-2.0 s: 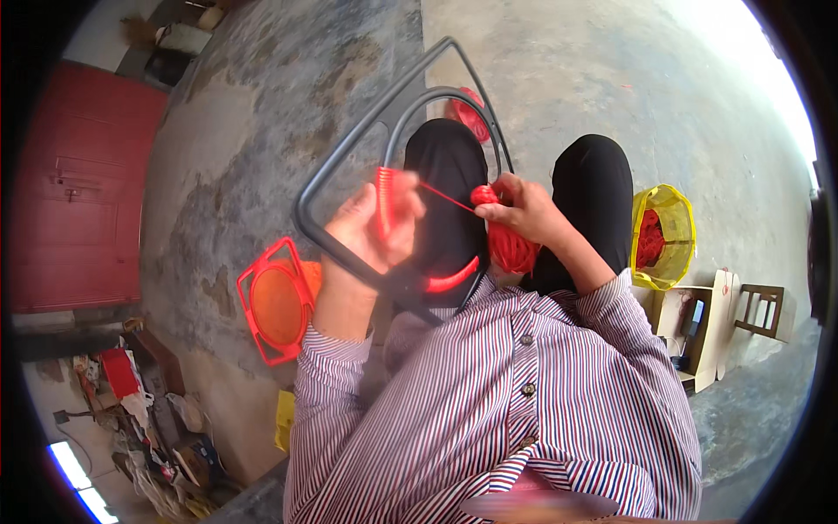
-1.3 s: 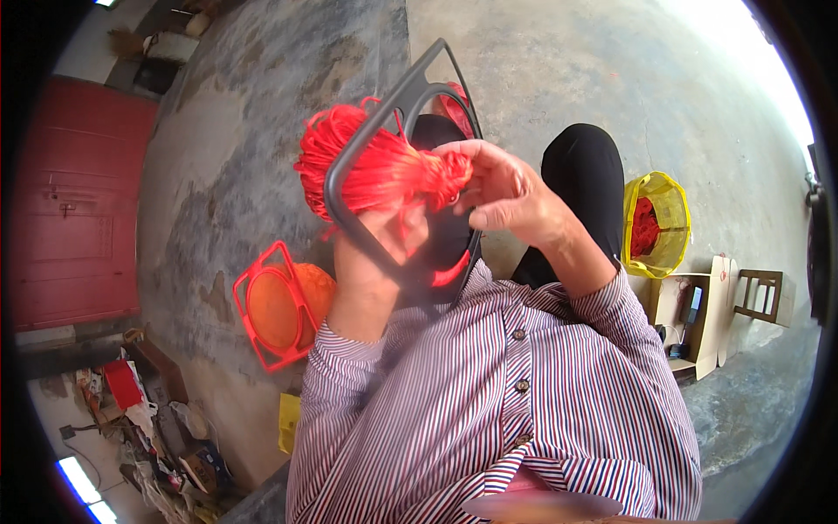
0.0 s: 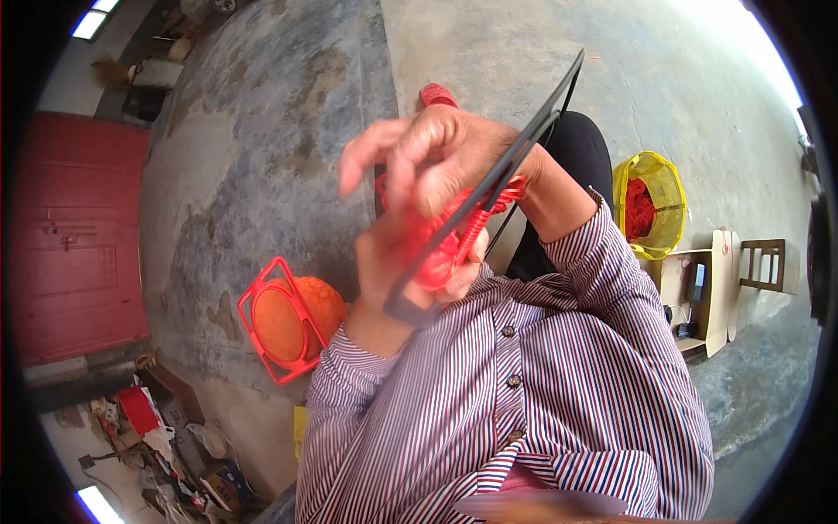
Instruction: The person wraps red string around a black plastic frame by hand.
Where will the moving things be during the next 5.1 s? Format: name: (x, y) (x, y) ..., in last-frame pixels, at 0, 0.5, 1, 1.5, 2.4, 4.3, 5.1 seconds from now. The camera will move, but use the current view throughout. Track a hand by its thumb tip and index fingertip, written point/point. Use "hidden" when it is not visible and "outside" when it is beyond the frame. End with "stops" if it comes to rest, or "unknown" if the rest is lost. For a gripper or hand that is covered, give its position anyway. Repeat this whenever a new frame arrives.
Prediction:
black plastic frame: (490, 191) (396, 183) (383, 189) (447, 175) (403, 182) (386, 183) (479, 189)
bundle of red string: (443, 236) (360, 190) (514, 148) (420, 147) (423, 139) (601, 92) (409, 218)
left hand: (398, 195)/(461, 205) (399, 209)/(389, 167) (357, 207)/(359, 172) (370, 191)/(440, 164) (392, 199)/(391, 154) (356, 215)/(357, 172) (376, 190)/(464, 205)
right hand: (403, 190)/(391, 189) (436, 185)/(431, 137) (514, 142)/(525, 111) (417, 123)/(402, 116) (492, 99)/(475, 75) (556, 86)/(561, 54) (408, 171)/(376, 173)

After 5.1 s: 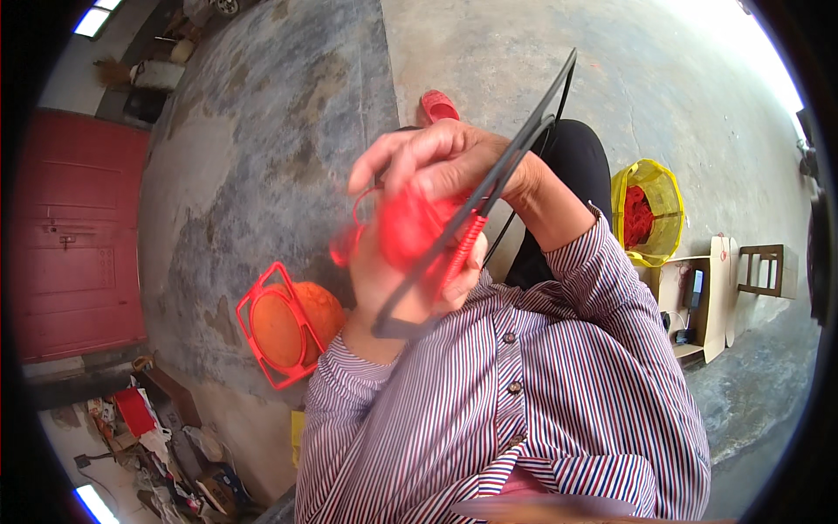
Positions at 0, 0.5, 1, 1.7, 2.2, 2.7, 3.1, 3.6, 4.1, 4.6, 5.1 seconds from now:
black plastic frame: (482, 196) (399, 189) (372, 196) (467, 190) (394, 186) (382, 189) (378, 194) (390, 191) (386, 187) (445, 178) (419, 179)
bundle of red string: (412, 225) (368, 197) (555, 157) (418, 223) (370, 192) (575, 140) (529, 189) (533, 194) (505, 214) (419, 161) (381, 171)
left hand: (380, 196)/(467, 212) (393, 216)/(387, 169) (327, 212)/(344, 176) (363, 185)/(456, 199) (382, 208)/(385, 177) (336, 209)/(347, 168) (319, 178)/(362, 198) (342, 175)/(379, 190) (346, 170)/(373, 201) (356, 193)/(442, 183) (380, 209)/(399, 173)
right hand: (412, 179)/(380, 179) (431, 211)/(426, 160) (567, 110)/(542, 108) (404, 185)/(392, 195) (433, 228)/(414, 162) (582, 88)/(566, 97) (509, 153)/(499, 168) (515, 153)/(504, 166) (472, 188)/(473, 184) (415, 128)/(402, 128) (438, 156)/(425, 126)

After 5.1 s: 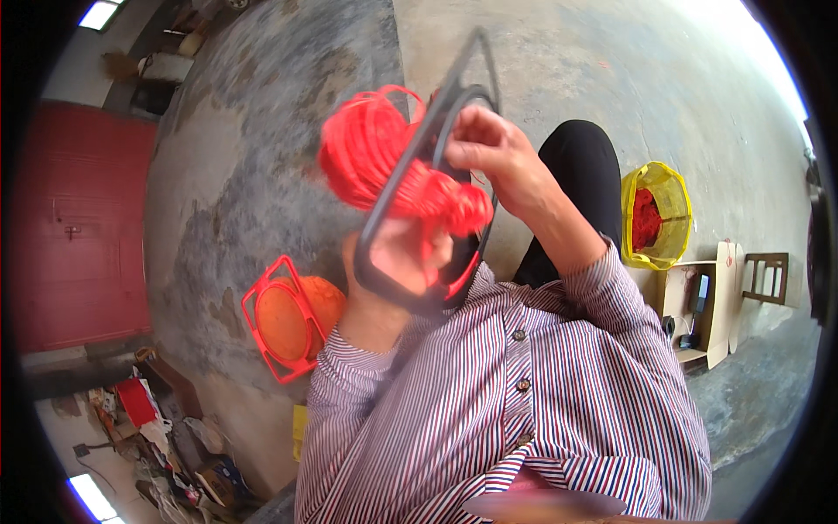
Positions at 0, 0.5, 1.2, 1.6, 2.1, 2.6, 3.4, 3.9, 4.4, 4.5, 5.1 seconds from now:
black plastic frame: (432, 177) (419, 180) (435, 177) (479, 187) (418, 178) (402, 183) (465, 183) (418, 179) (413, 182) (415, 180) (452, 178)
bundle of red string: (395, 168) (456, 159) (451, 171) (433, 210) (415, 179) (503, 170) (422, 195) (420, 172) (476, 224) (473, 207) (414, 193)
left hand: (394, 205)/(412, 171) (372, 213)/(388, 156) (400, 199)/(431, 166) (386, 199)/(451, 178) (409, 209)/(404, 159) (367, 202)/(377, 167) (413, 203)/(460, 196) (392, 191)/(403, 161) (372, 197)/(410, 178) (380, 189)/(424, 174) (405, 216)/(435, 175)
right hand: (451, 155)/(438, 126) (552, 127)/(506, 94) (427, 138)/(424, 132) (415, 150)/(392, 142) (466, 204)/(469, 138) (507, 157)/(515, 141) (427, 128)/(412, 117) (467, 198)/(464, 130) (461, 196)/(462, 174) (446, 177)/(449, 160) (436, 164)/(414, 144)

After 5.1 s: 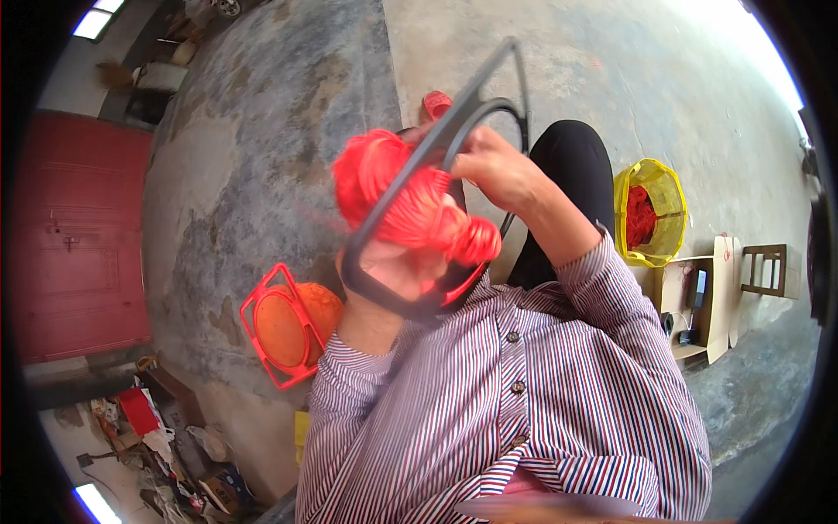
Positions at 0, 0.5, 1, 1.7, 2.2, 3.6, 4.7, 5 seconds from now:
black plastic frame: (443, 183) (413, 183) (383, 191) (478, 193) (407, 181) (478, 199) (396, 188) (422, 177)
bundle of red string: (406, 199) (434, 164) (520, 207) (415, 179) (377, 198) (418, 247) (548, 170) (453, 203)
left hand: (396, 221)/(426, 180) (408, 225)/(400, 168) (336, 215)/(341, 177) (359, 192)/(479, 201) (400, 220)/(394, 181) (392, 206)/(457, 200) (357, 203)/(366, 161) (393, 201)/(395, 158)
right hand: (427, 169)/(405, 149) (479, 172)/(472, 109) (523, 164)/(510, 165) (413, 148)/(393, 150) (453, 242)/(427, 181) (415, 195)/(392, 196) (558, 119)/(535, 114) (419, 185)/(418, 165)

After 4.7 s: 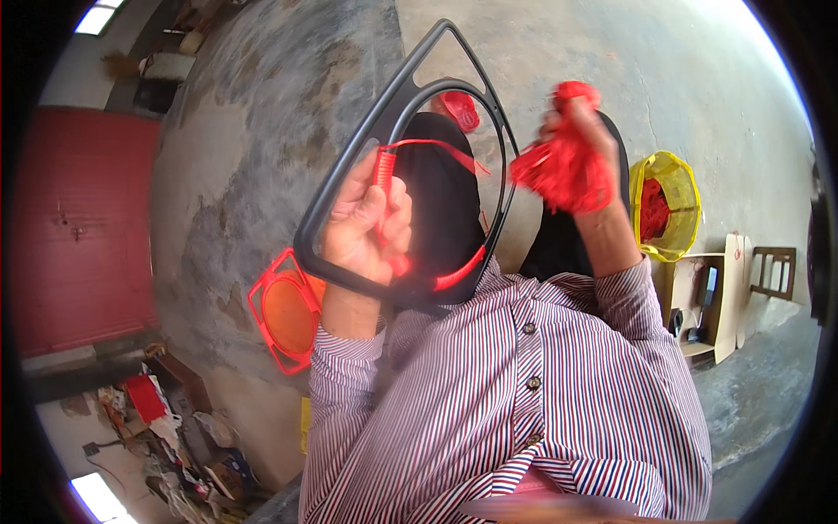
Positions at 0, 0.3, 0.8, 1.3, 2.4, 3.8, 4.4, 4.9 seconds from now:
black plastic frame: (412, 170) (440, 160) (443, 159) (437, 162) (486, 166) (460, 163) (426, 164) (410, 167)
bundle of red string: (567, 157) (472, 187) (480, 176) (483, 190) (436, 189) (440, 137) (393, 190) (569, 112)
left hand: (372, 185)/(381, 143) (410, 183)/(412, 140) (408, 182)/(413, 141) (396, 167)/(422, 148) (419, 195)/(475, 170) (384, 181)/(447, 148) (390, 195)/(393, 157) (359, 207)/(363, 153)
right hand: (579, 106)/(555, 100) (437, 167)/(436, 147) (443, 143)/(446, 142) (445, 160)/(457, 164) (428, 119)/(410, 125) (428, 115)/(421, 118) (465, 222)/(437, 168) (639, 105)/(595, 72)

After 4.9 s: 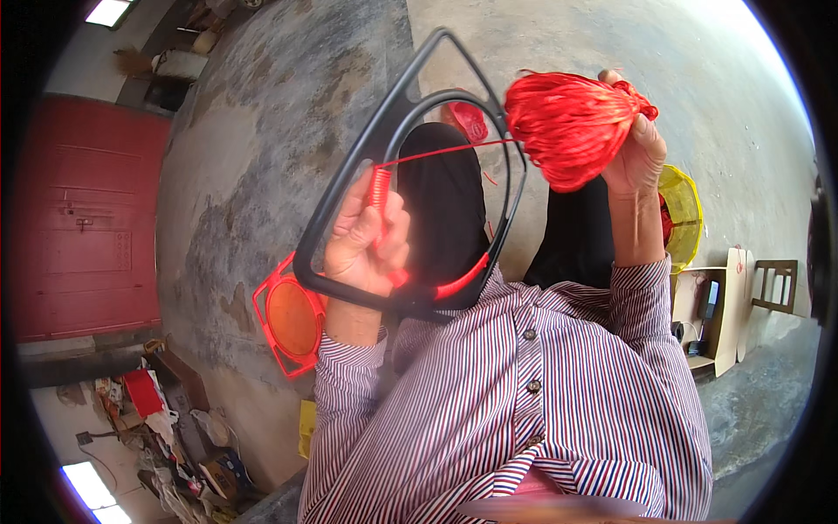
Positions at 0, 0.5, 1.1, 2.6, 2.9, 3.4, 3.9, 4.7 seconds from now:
black plastic frame: (416, 177) (422, 172) (471, 166) (420, 182) (423, 180) (429, 175) (429, 172) (433, 167)
bundle of red string: (571, 126) (484, 158) (547, 141) (502, 211) (504, 213) (504, 219) (504, 218) (491, 185)
left hand: (367, 213)/(372, 162) (380, 223)/(388, 166) (426, 255)/(439, 198) (360, 189)/(400, 207) (363, 190)/(402, 197) (361, 180)/(414, 180) (371, 180)/(402, 208) (375, 202)/(401, 175)
right hand: (638, 118)/(596, 86) (520, 85)/(480, 96) (545, 53)/(489, 37) (511, 138)/(503, 143) (510, 141)/(503, 147) (505, 145)/(501, 149) (506, 147)/(497, 150) (529, 160)/(502, 121)

